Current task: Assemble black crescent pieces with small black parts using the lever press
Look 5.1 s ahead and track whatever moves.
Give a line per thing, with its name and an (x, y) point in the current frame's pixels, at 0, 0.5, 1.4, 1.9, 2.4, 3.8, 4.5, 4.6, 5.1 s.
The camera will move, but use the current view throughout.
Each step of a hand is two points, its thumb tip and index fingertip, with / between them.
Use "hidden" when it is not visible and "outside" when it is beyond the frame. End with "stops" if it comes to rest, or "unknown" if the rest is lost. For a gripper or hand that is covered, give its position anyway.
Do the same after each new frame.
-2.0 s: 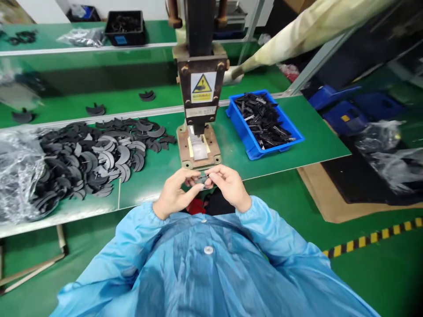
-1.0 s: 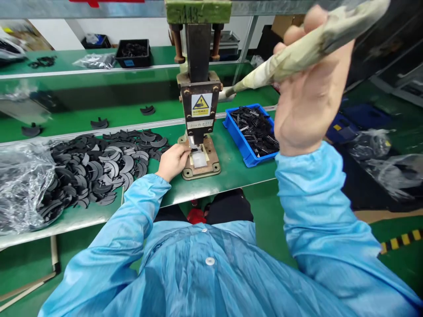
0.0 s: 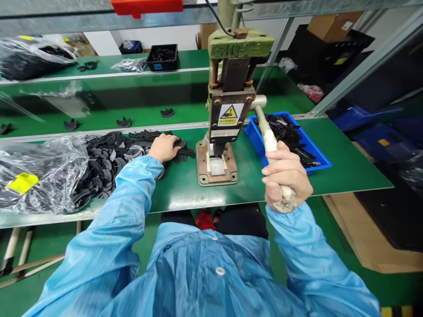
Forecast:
cloth-wrapped press lever: (270, 143) (273, 145) (277, 147) (278, 146) (274, 143) (272, 143) stops
black crescent piece: (179, 144) (180, 145) (208, 158) (212, 160) (215, 159) stops
black crescent piece: hidden hidden hidden hidden (189, 152) (190, 156) (206, 158) stops
left hand: (180, 148)/(180, 142) (179, 143)/(181, 141) (215, 154)/(205, 156) (216, 155)/(210, 155) (190, 156)/(191, 149) (197, 153)/(188, 153) (210, 155)/(202, 155) (210, 156)/(202, 155) (213, 157)/(202, 156)

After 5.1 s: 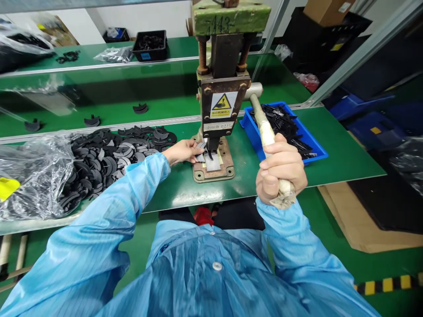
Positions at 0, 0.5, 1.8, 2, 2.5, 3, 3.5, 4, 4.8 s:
cloth-wrapped press lever: (267, 133) (355, 41) (362, 49) stops
small black strip part: hidden (206, 154) (213, 190) (215, 190) (223, 188) (215, 186) (178, 109) (179, 105) hidden
black crescent piece: (210, 153) (208, 154) (209, 185) (210, 186) (211, 180) (213, 185) (179, 112) (165, 111) (165, 111)
black crescent piece: (200, 153) (199, 156) (207, 189) (208, 189) (208, 185) (209, 188) (178, 112) (179, 108) hidden
left hand: (208, 152)/(196, 151) (205, 148)/(197, 154) (210, 180)/(197, 190) (212, 179)/(200, 189) (212, 196)/(202, 171) (212, 180)/(207, 181) (179, 112)/(177, 114) (182, 141)/(178, 144) (185, 183)/(178, 194)
right hand: (266, 177)/(263, 176) (336, 84)/outside (213, 191)/(211, 186) (215, 191)/(213, 188) (224, 188)/(220, 182) (221, 188)/(218, 183) (234, 184)/(229, 178) (233, 183)/(228, 179) (302, 148)/(295, 145)

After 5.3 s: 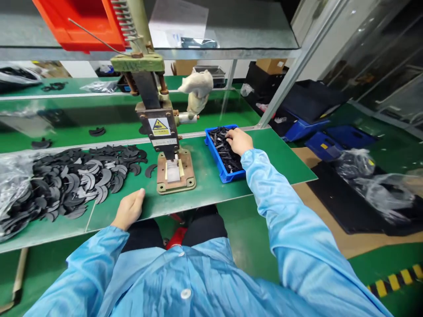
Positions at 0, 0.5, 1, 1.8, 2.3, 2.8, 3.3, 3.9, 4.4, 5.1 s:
cloth-wrapped press lever: (197, 95) (197, 95) (197, 95) (197, 95) (181, 98) (193, 145) (194, 148) (194, 147) (194, 148) hidden
small black strip part: (227, 137) (207, 180) (154, 204) (140, 191) (169, 163) (171, 163) hidden hidden hidden hidden
black crescent piece: (150, 170) (150, 170) (150, 170) (150, 170) (150, 169) (150, 168) (150, 168) (150, 163) (158, 161) (166, 164)
left hand: (144, 192)/(137, 205) (150, 196)/(141, 206) (151, 210)/(152, 201) (140, 191)/(144, 189) (165, 165)/(170, 164) (167, 165)/(172, 165) (146, 167)/(146, 163) (147, 165)/(150, 163) (161, 160)/(155, 165) (172, 162)/(164, 164)
right hand: (227, 138)/(226, 137) (209, 181)/(208, 177) (161, 204)/(159, 200) (175, 174)/(176, 170) (135, 58)/(149, 71) (181, 174)/(195, 181) (185, 179)/(194, 185) stops

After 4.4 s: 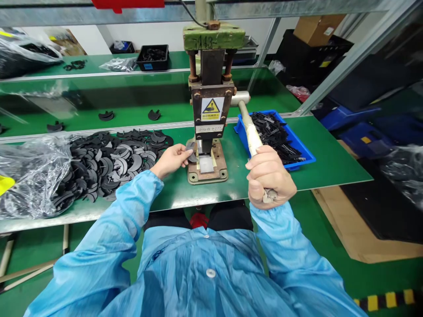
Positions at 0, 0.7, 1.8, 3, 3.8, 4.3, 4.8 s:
black crescent piece: (192, 151) (200, 155) (203, 155) stops
black crescent piece: hidden hidden (167, 141) (169, 142) (185, 154) (194, 153) (194, 154)
left hand: (196, 151)/(188, 155) (205, 153)/(196, 155) (166, 147)/(167, 143) (162, 149)/(166, 143) (189, 151)/(183, 154) (199, 152)/(192, 155) (201, 153)/(193, 154)

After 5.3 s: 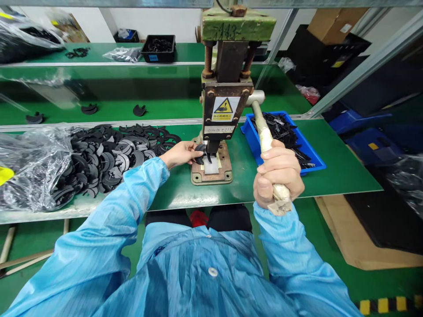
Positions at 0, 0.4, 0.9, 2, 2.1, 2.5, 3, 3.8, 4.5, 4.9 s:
cloth-wrapped press lever: (266, 139) (266, 139) (353, 40) (365, 63) stops
small black strip part: hidden hidden (205, 156) (207, 188) (207, 188) (206, 187) (184, 121) hidden hidden hidden
black crescent piece: (209, 156) (209, 156) (204, 157) (193, 198) (193, 199) (193, 199) (181, 121) (172, 114) stops
black crescent piece: (200, 154) (200, 154) (197, 159) (193, 189) (198, 188) (199, 188) (181, 124) hidden hidden hidden
small black strip part: hidden hidden hidden hidden hidden hidden hidden hidden (281, 158) (216, 198)
left hand: (207, 155)/(197, 154) (207, 156)/(200, 155) (205, 153)/(197, 158) (197, 182)/(190, 182) (198, 185)/(188, 184) (202, 183)/(193, 182) (184, 120)/(179, 124) (184, 175)/(182, 185) (189, 182)/(186, 187) (211, 203)/(211, 192)
right hand: (259, 181)/(261, 180) (259, 180)/(262, 180) (327, 101)/(377, 40) (206, 191)/(205, 188) (207, 192)/(206, 189) (209, 191)/(206, 187) (249, 192)/(246, 187) (286, 154)/(288, 146) (277, 159)/(277, 156) (224, 203)/(224, 197)

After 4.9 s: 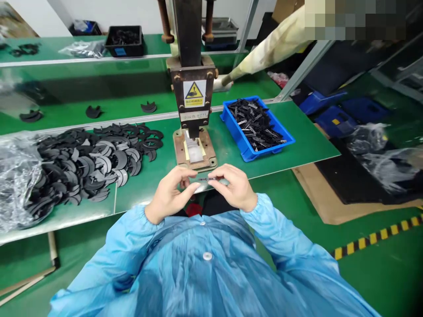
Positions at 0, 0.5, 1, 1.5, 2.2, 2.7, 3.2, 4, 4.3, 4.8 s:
cloth-wrapped press lever: (278, 44) (278, 44) (302, 24) (246, 105) (239, 119) stops
small black strip part: (202, 180) (199, 181) (190, 143) (193, 143) hidden hidden hidden hidden hidden hidden
black crescent piece: hidden hidden hidden hidden (155, 129) (167, 127) (186, 139) (193, 141) stops
left hand: (198, 185)/(197, 175) (195, 185)/(198, 182) (184, 146)/(187, 145) (187, 147)/(193, 146) (155, 134)/(154, 126) (167, 131)/(166, 133) (188, 138)/(182, 145) (196, 142)/(189, 143) (186, 148)/(187, 147) (163, 143)/(161, 135)
right hand: (210, 183)/(210, 178) (203, 185)/(203, 181) (367, 53)/outside (246, 147)/(250, 152) (234, 159)/(240, 164) (233, 161)/(240, 163) (233, 161)/(240, 163) (237, 161)/(240, 163) stops

